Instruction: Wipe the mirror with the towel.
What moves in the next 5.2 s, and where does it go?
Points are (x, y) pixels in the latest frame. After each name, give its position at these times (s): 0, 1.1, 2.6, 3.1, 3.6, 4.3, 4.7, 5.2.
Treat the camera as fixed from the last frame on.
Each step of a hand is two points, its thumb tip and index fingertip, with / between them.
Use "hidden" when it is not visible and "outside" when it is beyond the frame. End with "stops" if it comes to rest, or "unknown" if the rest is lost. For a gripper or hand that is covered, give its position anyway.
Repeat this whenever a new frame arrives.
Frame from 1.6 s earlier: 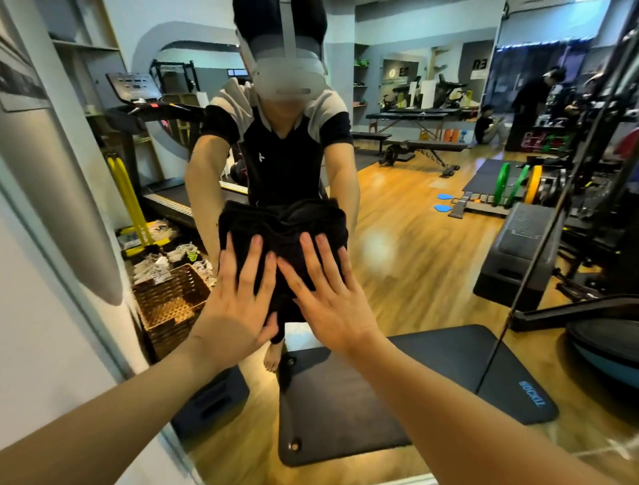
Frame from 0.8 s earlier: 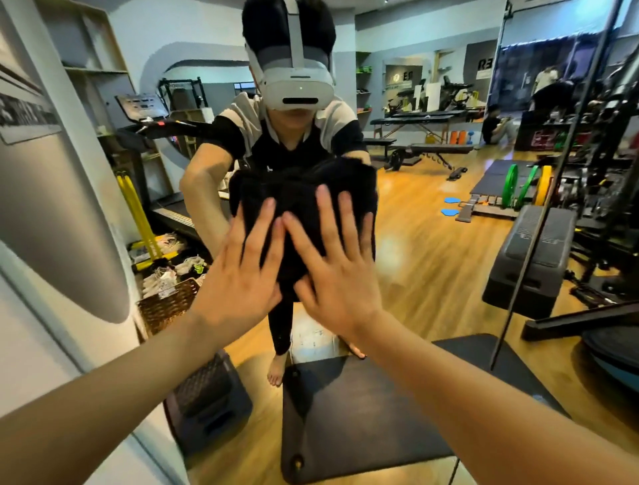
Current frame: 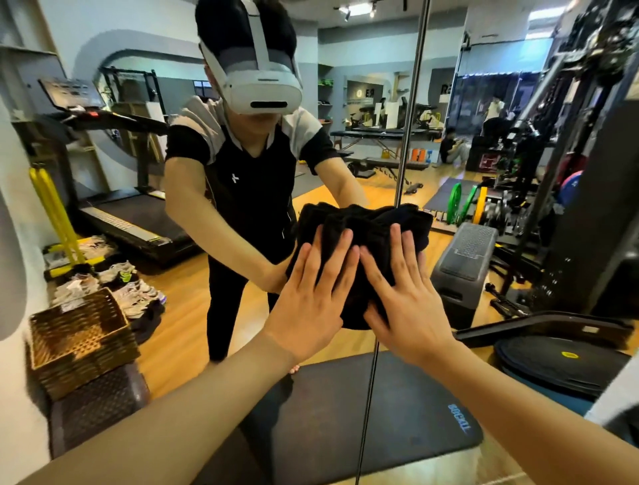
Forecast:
black folded towel: (359, 258) (360, 314) (343, 259) (342, 303) (278, 337) (78, 370) outside outside
left hand: (339, 290)/(347, 237) (338, 357)/(351, 307) (329, 287)/(334, 234) (326, 321)/(329, 280) (253, 350)/(252, 315) (52, 389)/(29, 356) outside outside
right hand: (365, 293)/(366, 242) (342, 334)/(360, 298) (337, 271)/(349, 222) (339, 314)/(347, 280) (265, 353)/(270, 316) (48, 391)/(33, 362) outside outside

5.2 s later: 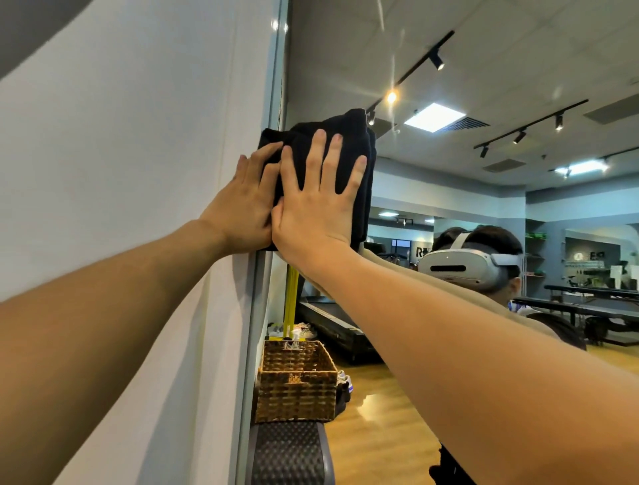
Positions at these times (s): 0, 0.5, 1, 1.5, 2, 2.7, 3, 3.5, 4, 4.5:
black folded towel: (316, 184) (314, 227) (346, 245) (448, 268) outside outside outside outside outside outside
left hand: (292, 219)/(289, 161) (286, 267)/(288, 210) (335, 287)/(327, 219) (442, 314)/(428, 238) outside outside outside outside outside outside
right hand: (283, 192)/(294, 140) (283, 251)/(299, 195) (330, 272)/(338, 211) (445, 298)/(449, 226) outside outside outside outside outside outside

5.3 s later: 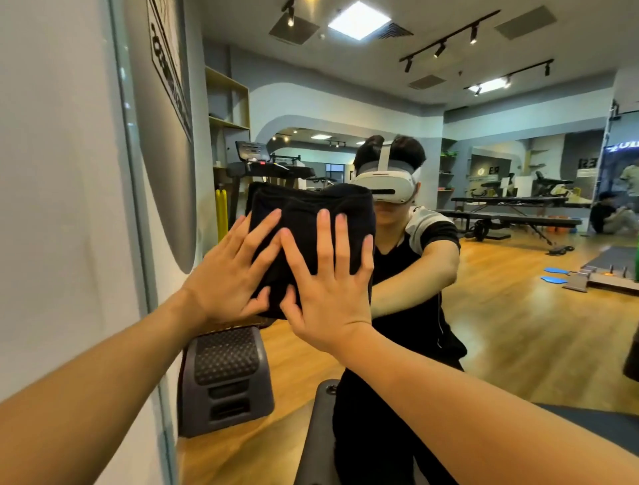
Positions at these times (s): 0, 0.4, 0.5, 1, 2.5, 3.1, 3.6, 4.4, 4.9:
black folded towel: (310, 248) (217, 248) (192, 252) (191, 275) (328, 299) (338, 215) (194, 243) (199, 371) (246, 390)
left hand: (272, 281)/(278, 227) (184, 283)/(183, 231) (166, 287)/(162, 233) (174, 320)/(166, 264) (313, 342)/(304, 283) (309, 249)/(308, 185) (176, 278)/(165, 226) (167, 417)/(177, 358) (208, 436)/(227, 375)
right hand: (287, 285)/(288, 228) (194, 288)/(189, 234) (175, 291)/(169, 236) (189, 322)/(179, 270) (359, 335)/(331, 291) (353, 241)/(334, 185) (186, 284)/(176, 229) (205, 415)/(191, 370) (268, 430)/(248, 384)

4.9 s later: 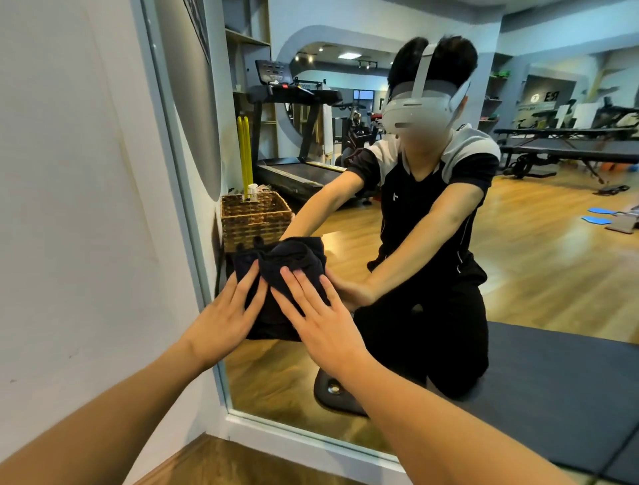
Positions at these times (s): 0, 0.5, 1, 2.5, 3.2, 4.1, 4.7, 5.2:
black folded towel: (279, 286) (386, 299) (526, 317) (584, 397) (541, 398) (353, 376) (253, 363) (249, 381)
left hand: (247, 322)/(262, 273) (361, 316)/(370, 284) (496, 330)/(511, 302) (553, 425)/(585, 400) (492, 419)/(524, 398) (302, 389)/(330, 373) (208, 390)/(232, 360) (222, 419)/(232, 379)
right hand: (299, 319)/(281, 279) (416, 341)/(402, 296) (547, 359)/(543, 316) (610, 448)/(605, 410) (566, 459)/(549, 408) (355, 445)/(343, 384) (248, 419)/(246, 372) (245, 431)/(243, 391)

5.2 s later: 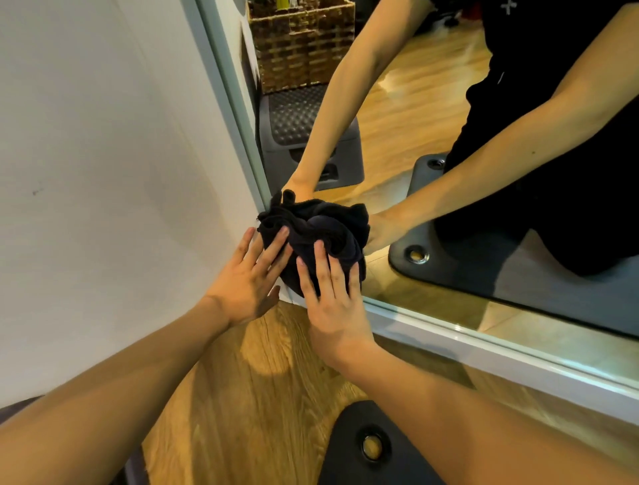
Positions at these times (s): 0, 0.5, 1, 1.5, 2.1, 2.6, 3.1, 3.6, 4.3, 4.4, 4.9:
black folded towel: (315, 242) (321, 271) (329, 279) (378, 299) (536, 349) outside outside outside outside outside outside
left hand: (283, 284)/(291, 239) (281, 315)/(309, 281) (304, 327)/(327, 290) (358, 357)/(388, 314) (496, 412)/(534, 360) outside outside outside outside outside outside
right hand: (312, 299)/(308, 254) (334, 325)/(324, 283) (356, 331)/(347, 290) (416, 357)/(401, 315) (607, 425)/(594, 369) outside outside outside outside outside outside

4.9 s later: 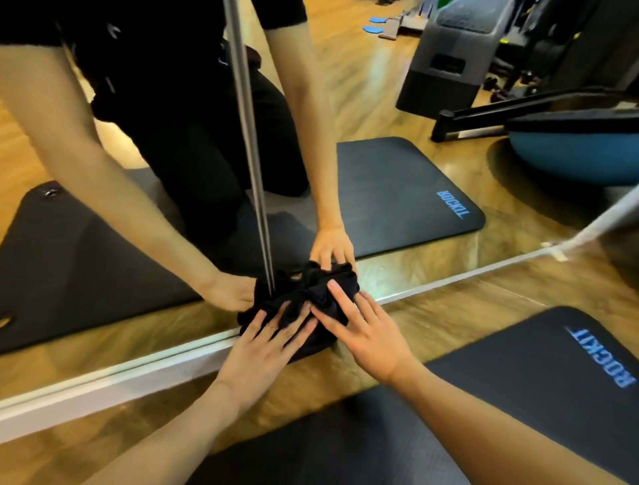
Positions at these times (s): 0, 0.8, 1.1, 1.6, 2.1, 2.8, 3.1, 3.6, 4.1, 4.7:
black folded towel: (301, 305) (348, 293) (353, 293) (407, 281) (437, 274) (549, 241) (567, 234) (602, 210) (631, 185) (570, 204)
left hand: (276, 346)/(310, 310) (329, 331)/(363, 301) (339, 325)/(369, 298) (384, 316)/(427, 287) (413, 311)/(454, 279) (543, 261)/(563, 243) (548, 258)/(582, 235) (603, 226)/(614, 213) (609, 205)/outside (548, 219)/(577, 198)
right hand: (354, 317)/(321, 298) (383, 311)/(362, 290) (383, 309)/(368, 290) (441, 286)/(425, 277) (474, 275)/(457, 268) (587, 242)/(573, 232) (588, 251)/(594, 224) (597, 235)/(628, 188) (624, 212)/outside (561, 225)/(592, 176)

